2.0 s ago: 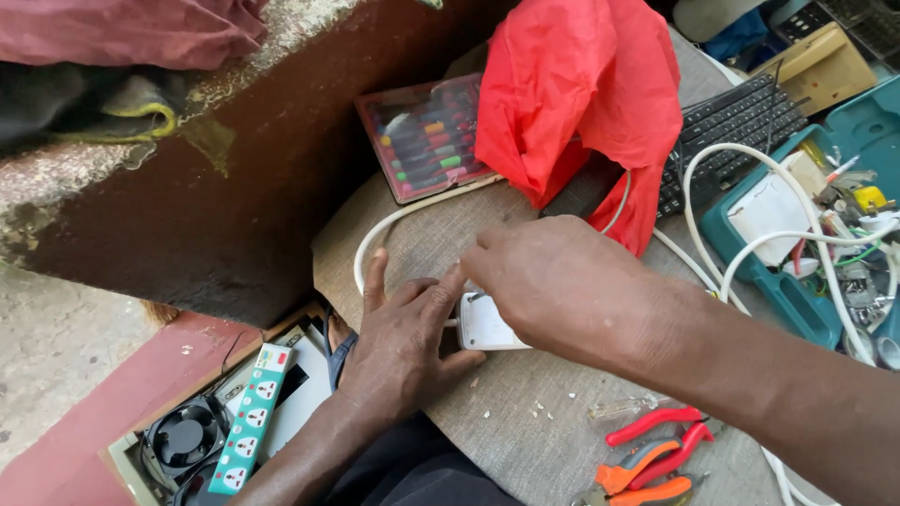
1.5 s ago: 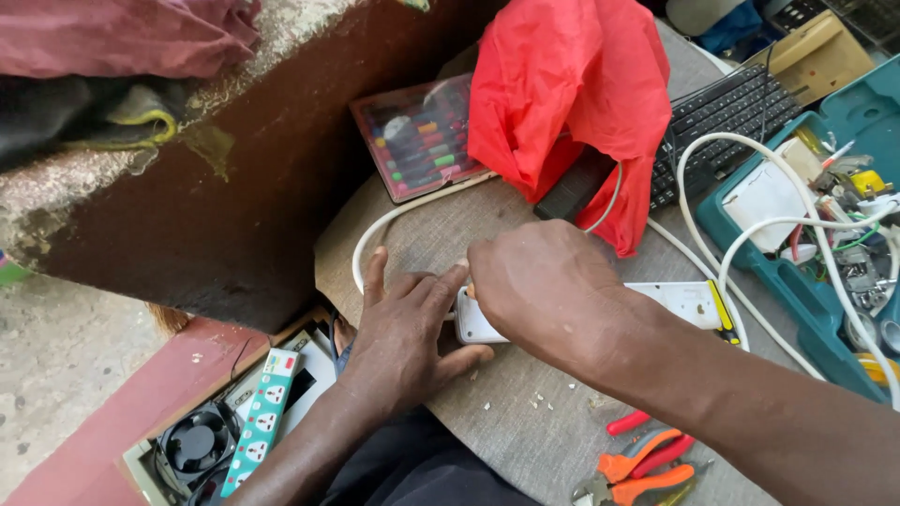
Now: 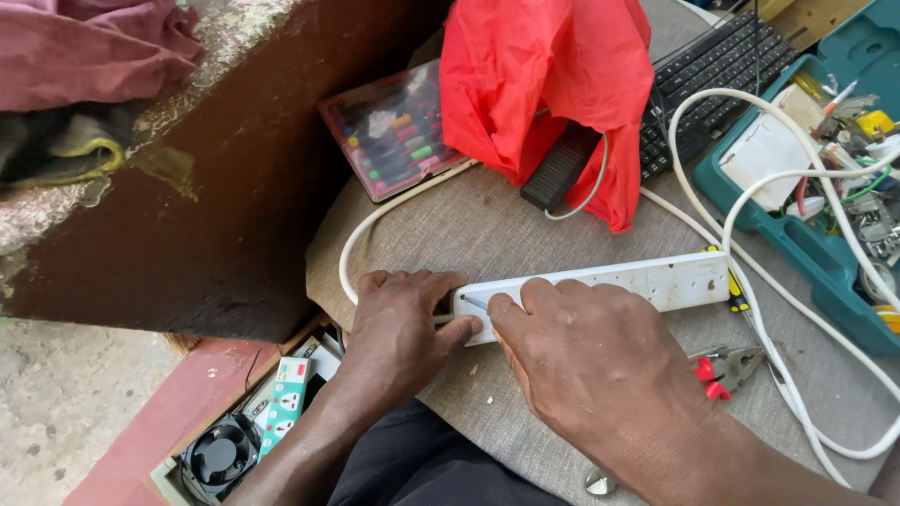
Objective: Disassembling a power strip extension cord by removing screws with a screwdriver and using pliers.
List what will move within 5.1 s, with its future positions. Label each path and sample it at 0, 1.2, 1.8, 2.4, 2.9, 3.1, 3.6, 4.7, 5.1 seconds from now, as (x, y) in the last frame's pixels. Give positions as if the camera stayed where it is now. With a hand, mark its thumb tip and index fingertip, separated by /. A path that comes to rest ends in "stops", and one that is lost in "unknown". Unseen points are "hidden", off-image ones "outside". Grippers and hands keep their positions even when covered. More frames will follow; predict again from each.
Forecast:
white power strip: (598, 281) (603, 275) (596, 286) (655, 265) (594, 290) (595, 288) (590, 280) (617, 270) (657, 262)
clear purple-handled screwdriver: (475, 302) (461, 301) (489, 304) (518, 306) (678, 349) (629, 352) (541, 336) (515, 309) (506, 299)
left hand: (474, 324)/(466, 282) (475, 324)/(463, 302) (463, 321)/(455, 318) (480, 328)/(466, 293) (492, 362)/(476, 287) (493, 362)/(477, 289) (489, 363)/(467, 288) (491, 355)/(464, 311) (488, 362)/(464, 307)
right hand: (507, 330)/(514, 332) (483, 318)/(503, 322) (480, 319)/(486, 327) (509, 306)/(542, 295) (672, 361)/(670, 341) (630, 368)/(620, 343) (527, 344)/(518, 318) (489, 320)/(484, 308) (499, 309)/(516, 285)

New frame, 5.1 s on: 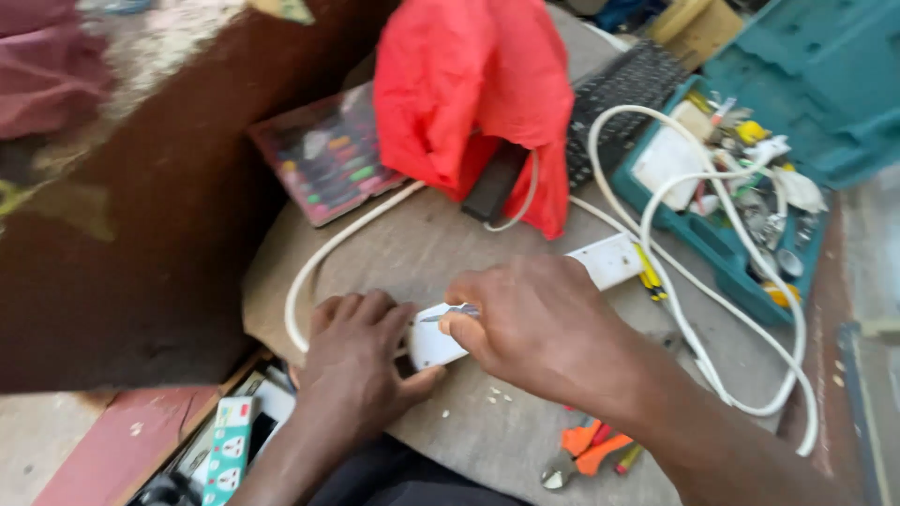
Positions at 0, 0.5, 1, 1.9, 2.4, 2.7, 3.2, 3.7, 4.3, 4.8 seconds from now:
white power strip: (591, 264) (506, 304) (496, 301) (498, 301) (495, 299) (496, 295) (507, 301) (525, 301) (536, 302) (540, 295)
clear purple-handled screwdriver: (457, 312) (766, 431) (749, 395) outside (790, 423) (710, 405) (757, 392) (703, 346) (671, 341) (668, 338)
red-handled pliers: (602, 429) (602, 429) (602, 429) (602, 429) (602, 429) (602, 429) (602, 429) (702, 367) (672, 371) (654, 342)
left hand: (445, 375)/(417, 323) (443, 371)/(420, 290) (431, 358)/(425, 287) (441, 360)/(432, 290) (436, 361)/(426, 288) (437, 360)/(430, 288) (443, 364)/(436, 290) (460, 364)/(448, 292) (479, 359)/(454, 286) (487, 343)/(458, 288)
right hand: (451, 322)/(466, 297) (737, 428)/(733, 419) (727, 396)/(712, 382) (887, 413)/(830, 372) (756, 411)/(743, 401) (700, 396)/(685, 373) (735, 385)/(731, 381) (682, 344)/(707, 376) (656, 345)/(665, 373) (640, 333)/(643, 333)

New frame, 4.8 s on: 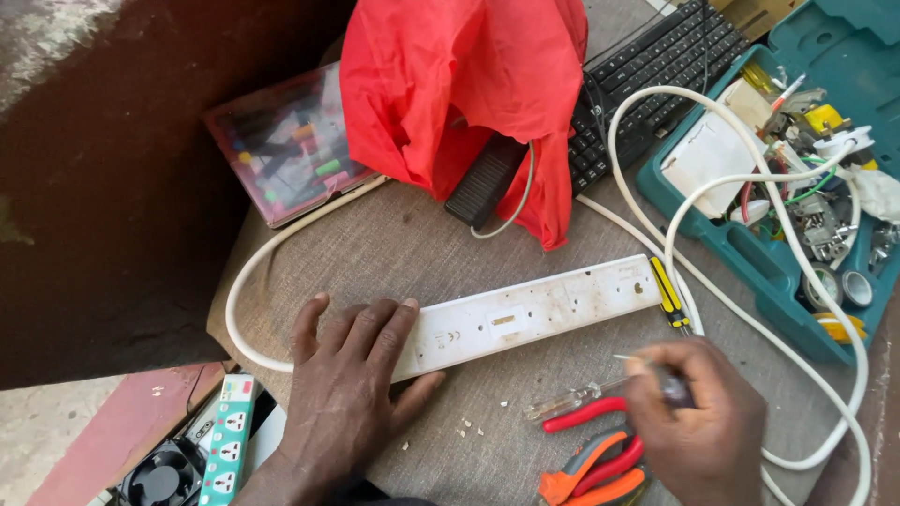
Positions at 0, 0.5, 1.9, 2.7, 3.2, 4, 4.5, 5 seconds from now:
white power strip: (509, 318) (492, 303) (519, 316) (510, 312) stops
clear purple-handled screwdriver: (667, 379) (493, 356) (584, 329) (557, 317) (550, 312) (541, 330) stops
left hand: (442, 370)/(411, 305) (441, 362)/(406, 303) (470, 368)/(476, 329) stops
right hand: (632, 369)/(636, 370) (493, 323)/(493, 337) (579, 342)/(596, 323) (547, 331)/(583, 261) (535, 325)/(572, 260) (515, 331)/(540, 295) (538, 332)/(560, 284) (547, 338)/(568, 283)

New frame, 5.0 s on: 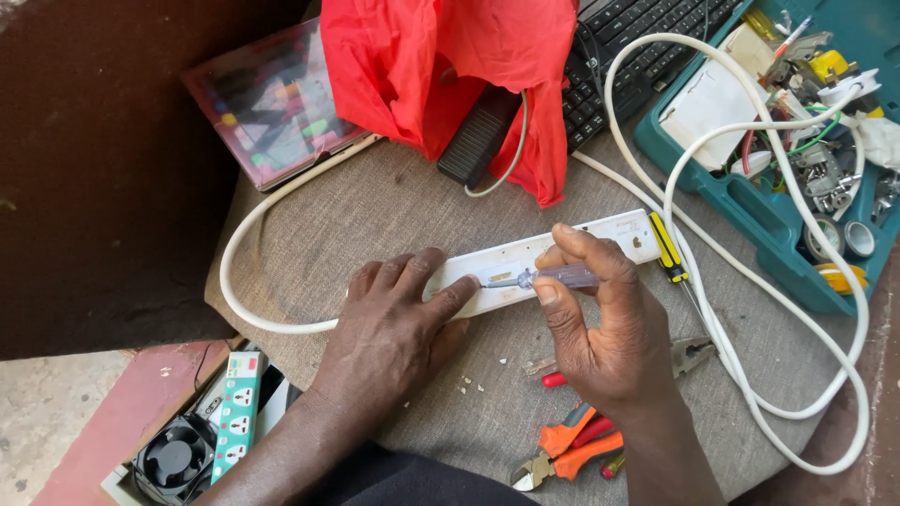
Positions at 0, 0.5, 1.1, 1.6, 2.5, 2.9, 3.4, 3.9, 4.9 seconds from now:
white power strip: (503, 271) (491, 274) (486, 273) (479, 274) (487, 275) (484, 273) (485, 273) (476, 281) (478, 285)
clear purple-handled screwdriver: (546, 278) (533, 267) (514, 267) (515, 256) (514, 267) (509, 262) (514, 268) (525, 263) (515, 263)
left hand: (463, 323)/(470, 286) (467, 324)/(457, 279) stops
right hand: (545, 286)/(565, 229) (501, 268)/(526, 216) (503, 271)/(514, 209) (477, 270)/(512, 195) (498, 274)/(509, 199) (497, 269)/(512, 182) (500, 261)/(514, 192) (477, 270)/(510, 204) (484, 259)/(498, 196)

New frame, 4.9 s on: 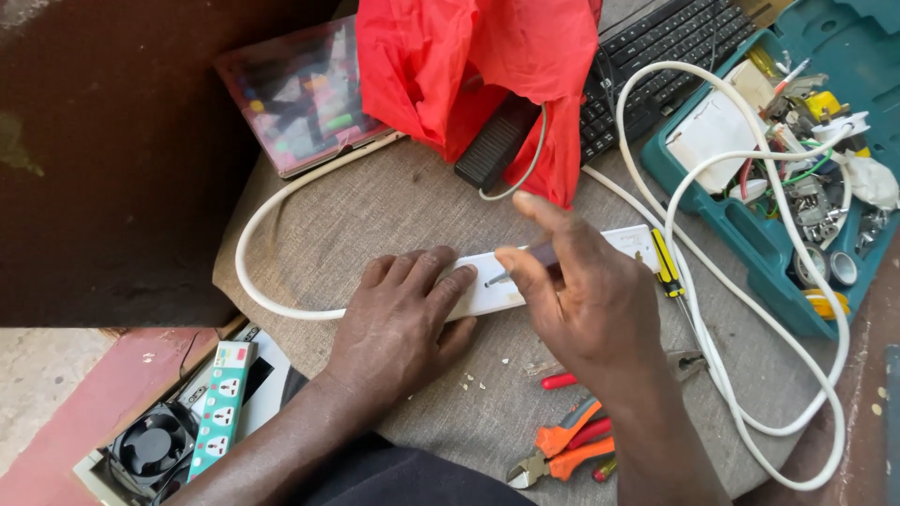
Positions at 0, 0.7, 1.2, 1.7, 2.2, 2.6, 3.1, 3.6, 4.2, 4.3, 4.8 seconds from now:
white power strip: (491, 281) (493, 274) (493, 276) (490, 281) (487, 282) (496, 272) (526, 263) (529, 301) (500, 275) (503, 275) (511, 258)
clear purple-handled screwdriver: (534, 259) (532, 260) (542, 247) (537, 258) (505, 287) (519, 280) (535, 263) (533, 264) (529, 266) (525, 269) (513, 273)
left hand: (475, 314)/(467, 270) (475, 314)/(467, 270) (473, 316)/(468, 271) (477, 316)/(470, 270) (478, 317)/(470, 271) (476, 317)/(467, 272) (524, 291)/(505, 279) (533, 290)/(513, 284) (487, 315)/(467, 257) (502, 313)/(485, 261) (496, 293)/(495, 278)
right hand: (504, 253)/(524, 194) (510, 267)/(520, 202) (505, 248)/(533, 192) (490, 261)/(535, 245) (509, 307)/(513, 285) (491, 289)/(541, 273) (504, 276)/(547, 240) (579, 233)/(563, 294) (638, 179)/(576, 251) (623, 187)/(577, 240) (541, 294)/(518, 277)

